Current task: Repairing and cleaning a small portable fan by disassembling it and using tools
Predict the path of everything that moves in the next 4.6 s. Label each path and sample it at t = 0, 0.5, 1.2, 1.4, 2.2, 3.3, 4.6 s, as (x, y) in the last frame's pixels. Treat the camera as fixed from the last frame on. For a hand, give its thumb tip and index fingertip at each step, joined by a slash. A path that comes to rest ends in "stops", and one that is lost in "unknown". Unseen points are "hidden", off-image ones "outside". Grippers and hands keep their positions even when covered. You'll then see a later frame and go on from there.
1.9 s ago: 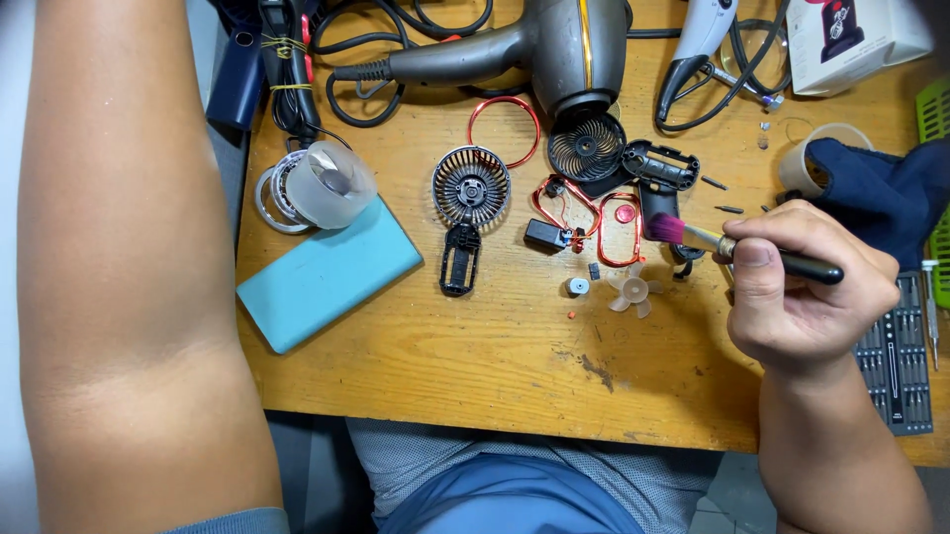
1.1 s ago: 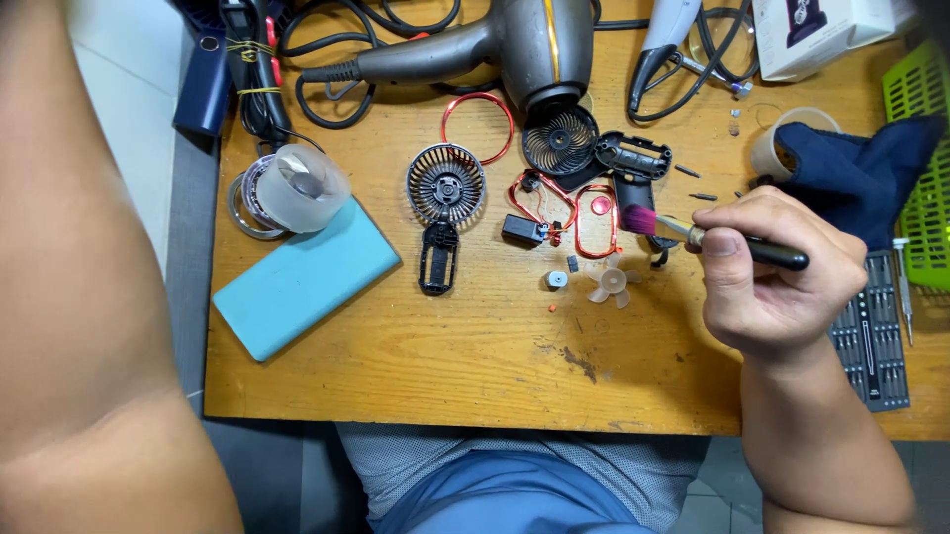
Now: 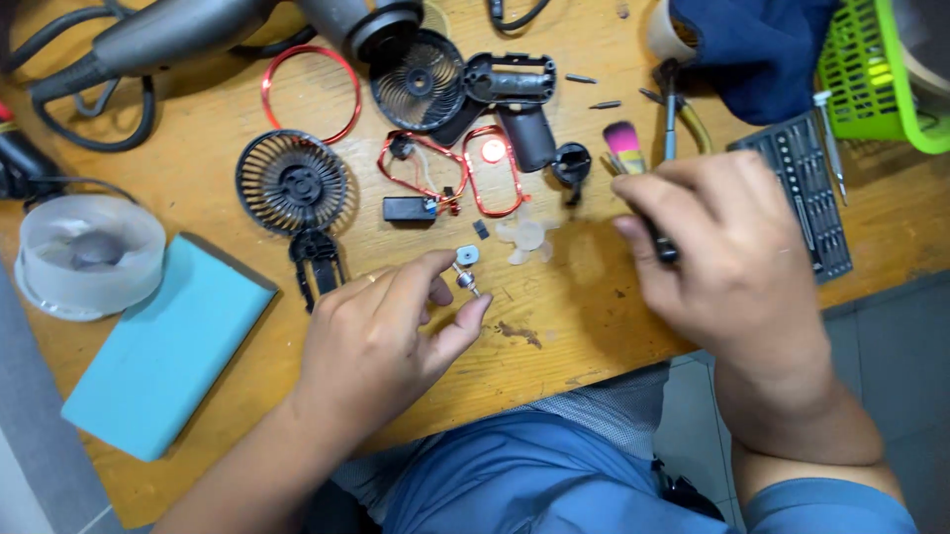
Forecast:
pink-bristled brush with black handle: (641, 190) (588, 195) stops
dark blue cloth: (757, 52) (716, 50) (441, 375) (463, 338) (484, 313) (463, 306) (472, 313)
small motor rotor with shaft: (466, 279) (483, 285) (465, 361) (454, 334) (486, 319) hidden hidden
left hand: (480, 298)/(454, 263) (492, 300)/(471, 267) (488, 383)/(444, 330) (474, 345)/(415, 301) (484, 349)/(461, 294) (451, 296)/(440, 282) (446, 306)/(443, 293)
right hand: (624, 215)/(627, 178) (707, 73)/(736, 7) (511, 368)/(469, 312) (522, 317)/(515, 302) (514, 322)/(508, 290) (492, 297)/(483, 254) (497, 282)/(501, 287)

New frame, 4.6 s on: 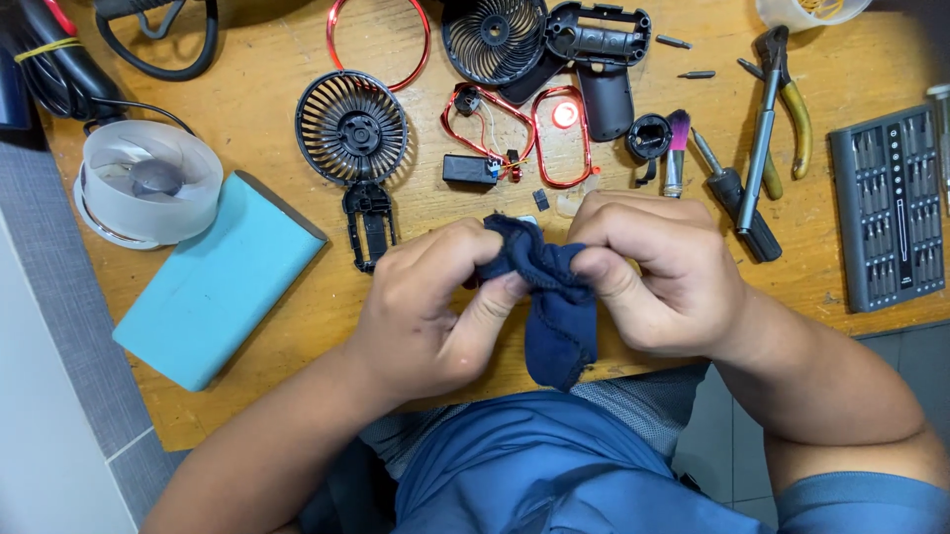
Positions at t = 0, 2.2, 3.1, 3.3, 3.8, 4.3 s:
dark blue cloth: (552, 294) hidden (855, 107) stops
small motor rotor with shaft: hidden (552, 246) (564, 207) (562, 210) (571, 249) (562, 250)
silver motor casing: (527, 221) (527, 221) (527, 221) (528, 235) (511, 219) (530, 240)
left hand: (519, 282)/(515, 268) (524, 254)/(525, 263) (534, 258)/(527, 206) (527, 254)/(532, 213) (494, 226)/(524, 206) (516, 243)/(543, 230)

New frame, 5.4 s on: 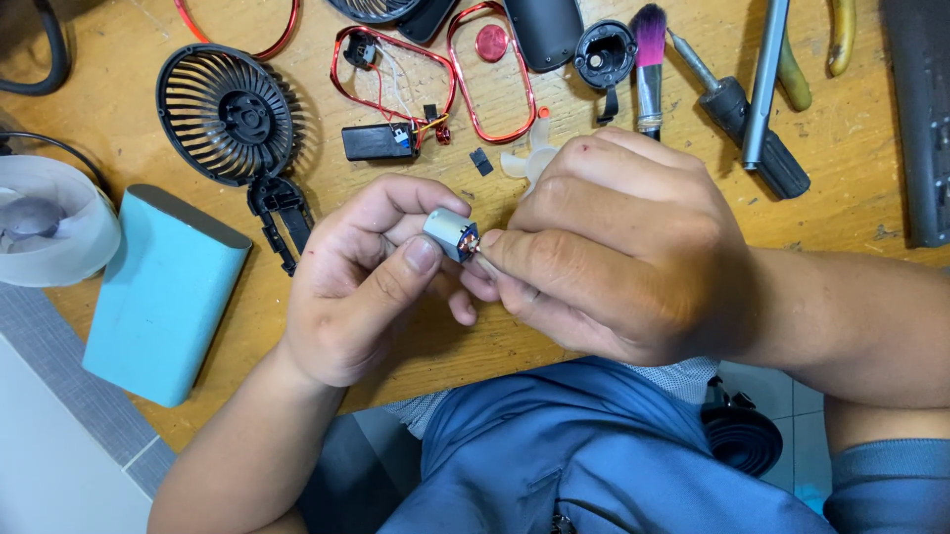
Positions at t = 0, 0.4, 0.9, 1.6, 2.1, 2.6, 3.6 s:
small motor rotor with shaft: (468, 243) hidden hidden hidden (433, 219) hidden hidden
silver motor casing: (451, 234) (442, 232) (372, 277) (358, 247) (407, 230) (380, 240) hidden
left hand: (430, 250)/(461, 215) (451, 261)/(440, 205) (403, 273)/(382, 243) (400, 248)/(376, 216) (436, 249)/(423, 197) (412, 247)/(414, 200) (484, 298)/(503, 265)
right hand: (470, 269)/(491, 243) (467, 236)/(478, 221) (512, 240)/(481, 189) (510, 280)/(459, 200) (466, 248)/(436, 204) outside (545, 45)/(542, 7)

